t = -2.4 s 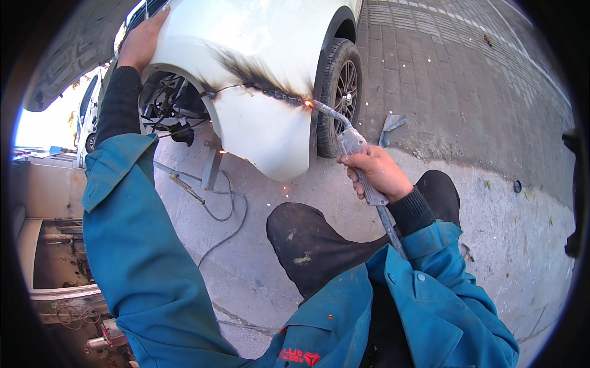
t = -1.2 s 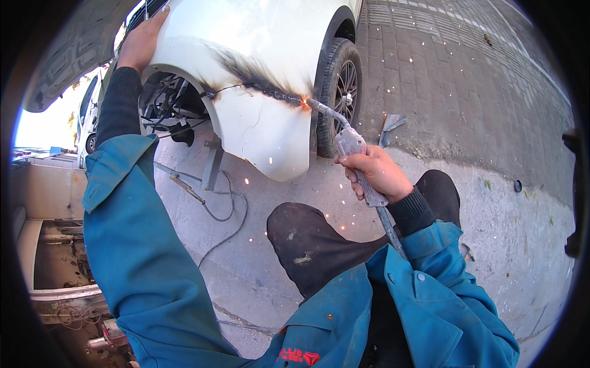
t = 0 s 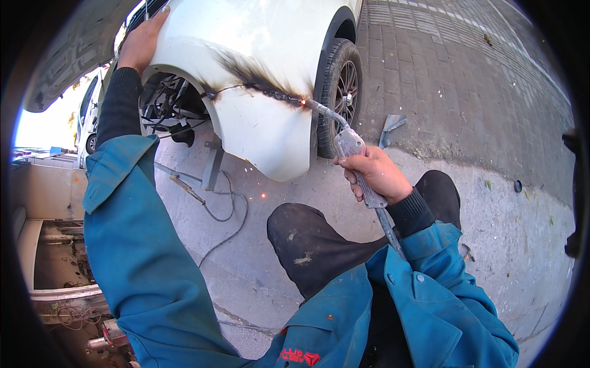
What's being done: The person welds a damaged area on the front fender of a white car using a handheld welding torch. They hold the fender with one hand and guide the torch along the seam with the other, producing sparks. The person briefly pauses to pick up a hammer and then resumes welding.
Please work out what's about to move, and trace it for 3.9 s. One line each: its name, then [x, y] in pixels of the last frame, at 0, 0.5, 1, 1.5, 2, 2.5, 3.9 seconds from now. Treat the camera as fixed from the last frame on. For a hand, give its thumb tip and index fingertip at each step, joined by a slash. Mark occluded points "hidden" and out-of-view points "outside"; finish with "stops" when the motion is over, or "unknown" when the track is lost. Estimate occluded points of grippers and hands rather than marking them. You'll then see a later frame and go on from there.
left hand: [173, 24]/[172, 20] [170, 25]/[169, 18] [169, 26]/[169, 17] [166, 27]/[166, 18] [166, 26]/[167, 18] [165, 28]/[165, 17] [160, 14]/[159, 17]
right hand: [342, 159]/[348, 170] [341, 159]/[349, 171] [341, 158]/[347, 168] [342, 158]/[349, 169] [342, 158]/[347, 167] [342, 158]/[349, 169] [348, 156]/[337, 162]

